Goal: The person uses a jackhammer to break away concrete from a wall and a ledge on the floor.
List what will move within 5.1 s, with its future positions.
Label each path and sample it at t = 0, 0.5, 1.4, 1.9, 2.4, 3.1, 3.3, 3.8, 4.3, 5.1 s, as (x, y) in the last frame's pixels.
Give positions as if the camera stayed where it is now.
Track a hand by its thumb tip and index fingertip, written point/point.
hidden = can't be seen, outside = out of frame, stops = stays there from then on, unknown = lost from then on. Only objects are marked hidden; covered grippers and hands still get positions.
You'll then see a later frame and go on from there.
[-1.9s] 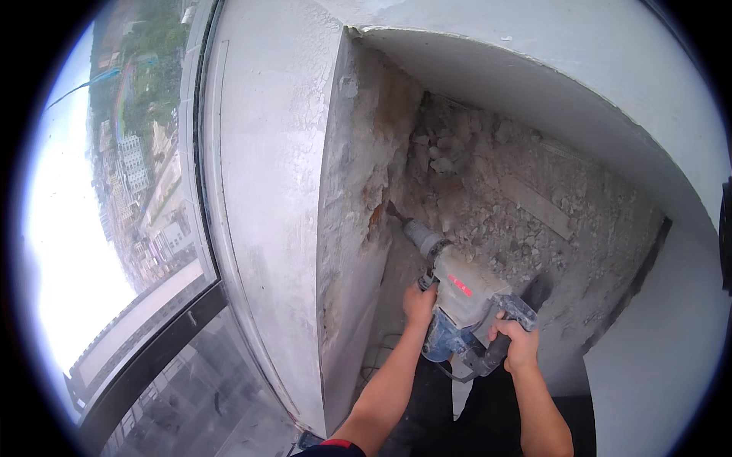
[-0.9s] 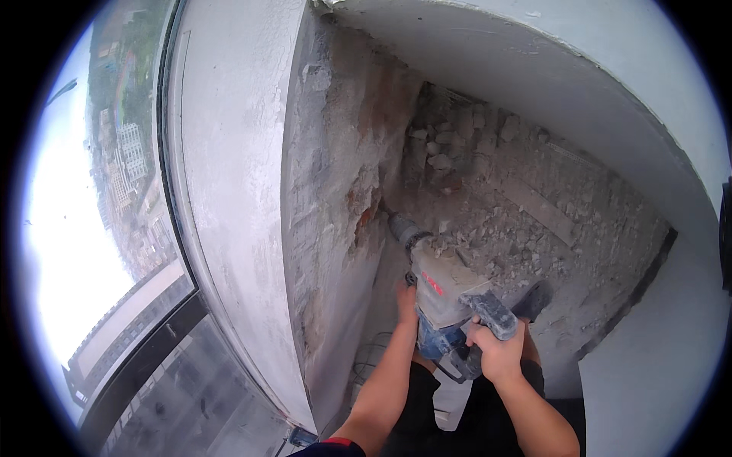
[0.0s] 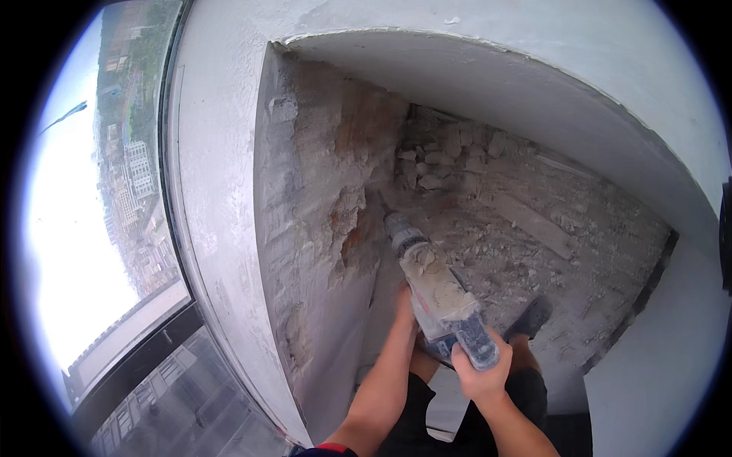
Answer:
grey and blue jackhammer: (439, 297) (465, 373) (475, 387) (427, 452) (396, 446) (398, 444) (403, 437) (452, 424) (456, 453) (455, 426)
left hand: (417, 284)/(425, 273) (435, 346)/(439, 330) (443, 354)/(449, 342) (401, 421)/(404, 403) (387, 407)/(395, 394) (415, 391)/(432, 385) (419, 379)/(440, 373) (438, 367)/(451, 359) (455, 408)/(461, 384) (486, 387)/(484, 375)
right hand: (459, 348)/(465, 341) (497, 445)/(501, 432) outside/(511, 454) outside outside outside outside outside outside outside

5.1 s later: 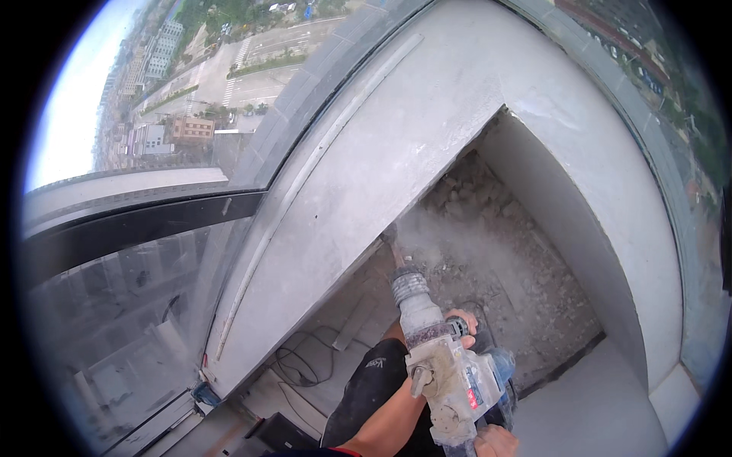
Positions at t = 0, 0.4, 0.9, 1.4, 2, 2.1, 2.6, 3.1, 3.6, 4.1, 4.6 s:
grey and blue jackhammer: (447, 374) (456, 366) (438, 344) (453, 379) (438, 350) (438, 347) (416, 314) (415, 328) (451, 368) (443, 363) (442, 363)
left hand: (464, 357)/(462, 349) (486, 332)/(485, 326) (461, 308)/(462, 304) (460, 344)/(461, 341) (439, 359)/(444, 358) (434, 364)/(439, 363) (425, 351)/(430, 352) (417, 333)/(423, 336) (419, 339)/(418, 331) (410, 344)/(384, 334) (406, 337)/(379, 328)
right hand: (462, 456)/(472, 438) outside/(474, 446) (432, 438)/(446, 424) outside/(468, 453) (426, 449)/(437, 439) (420, 449)/(431, 439) (399, 414)/(404, 413) (391, 382)/(408, 367) (479, 427)/(481, 417) (475, 414)/(472, 405) (471, 422)/(464, 410)

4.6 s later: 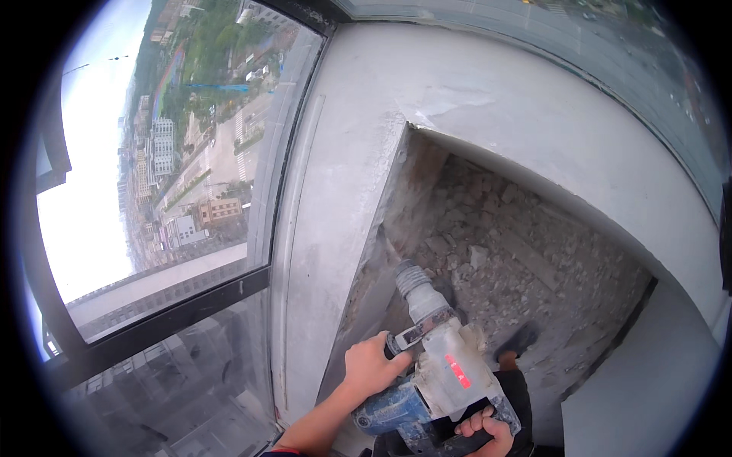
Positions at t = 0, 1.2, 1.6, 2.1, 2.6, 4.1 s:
grey and blue jackhammer: (451, 371) (446, 376) (424, 352) (447, 341) (447, 328) (453, 295)
left hand: (411, 354)/(389, 351) (423, 352)/(419, 339) (405, 322)/(404, 308) (422, 320)/(414, 307) (422, 309)/(416, 297) (432, 278)/(436, 276)
right hand: (489, 423)/(484, 412) (462, 438)/(463, 430) (431, 411)/(431, 406) (464, 399)/(470, 384) (467, 383)/(469, 378) (464, 350)/(467, 346)

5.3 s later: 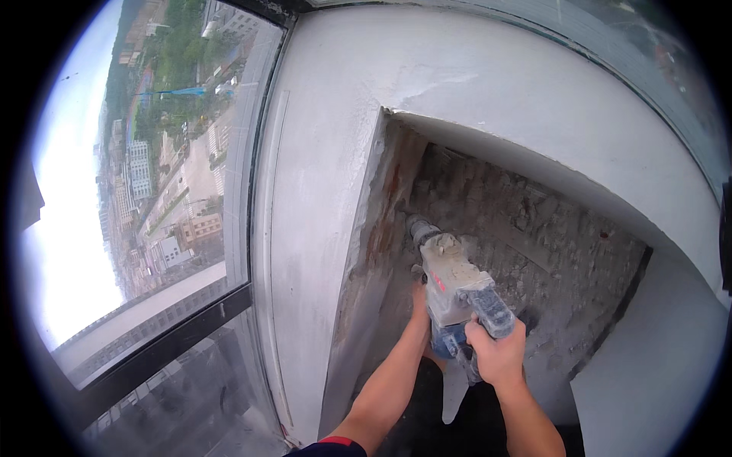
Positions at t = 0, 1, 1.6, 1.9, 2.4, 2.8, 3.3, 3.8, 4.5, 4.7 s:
grey and blue jackhammer: (452, 282) (454, 246) (481, 324) (456, 295) (467, 345) (459, 321) (451, 294) (457, 283) (468, 381) (464, 399)
left hand: (431, 279)/(435, 273) (450, 240)/(462, 233) (457, 296)/(467, 295) (452, 288)/(458, 292) (431, 327)/(430, 318) (427, 306)/(399, 301) (417, 280)/(388, 279) (419, 270)/(397, 268) (442, 378)/(416, 380) (435, 399)/(410, 400)
right hand: (474, 327)/(473, 323) (493, 298)/(497, 286) (509, 383)/(514, 373) (475, 361)/(481, 348) (509, 392)/(507, 385) (502, 355)/(497, 351) (496, 324)/(493, 327) (504, 310)/(500, 313) (517, 398)/(511, 391) (511, 419)/(504, 411)

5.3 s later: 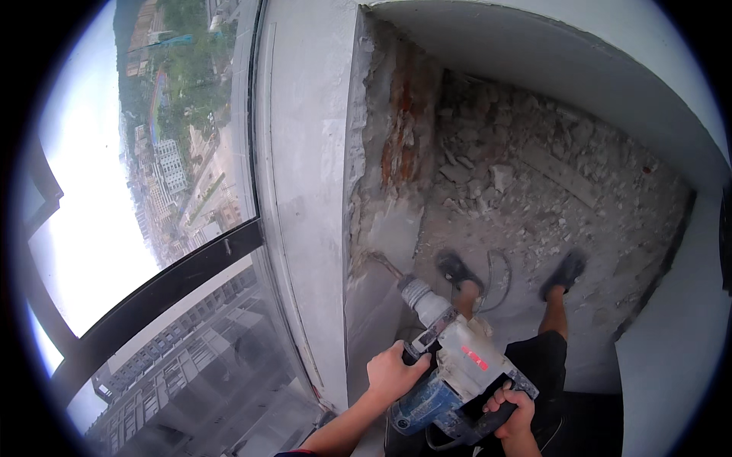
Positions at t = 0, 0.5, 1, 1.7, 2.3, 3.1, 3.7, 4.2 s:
grey and blue jackhammer: (463, 366) (448, 362) (439, 350) (458, 375) (461, 360) (453, 336) (450, 331) (443, 330)
left hand: (429, 357)/(405, 357) (414, 352)/(388, 348) (393, 344)/(382, 333) (415, 371)/(405, 359) (413, 362)/(405, 350) (416, 346)/(407, 335) (406, 341)/(400, 328) (400, 334)/(393, 323)
right hand: (509, 393)/(506, 388) (485, 395)/(482, 391) (471, 383)/(467, 378) (491, 404)/(487, 396) (495, 382)/(489, 375) (492, 347)/(485, 351) (482, 353)/(477, 349) (473, 351)/(468, 348)

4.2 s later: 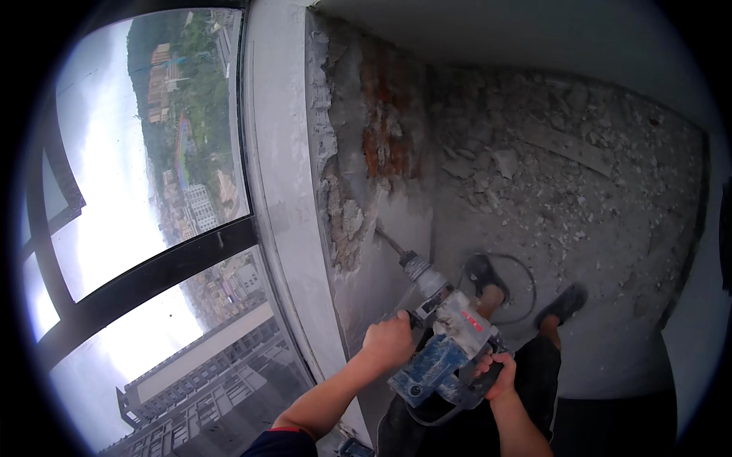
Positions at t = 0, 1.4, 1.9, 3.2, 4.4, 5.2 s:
grey and blue jackhammer: (457, 332) (538, 305) (435, 249) (462, 253) (512, 242) (557, 274)
left hand: (406, 337)/(399, 326) (518, 296)/(521, 284) (406, 243)/(451, 206) (453, 236)/(468, 223) (478, 259)/(497, 242) (482, 283)/(503, 262)
right hand: (496, 356)/(490, 354) (593, 377)/(602, 364) (480, 363)/(468, 308) (491, 312)/(485, 284) (597, 295)/(597, 274) (665, 342)/(655, 304)

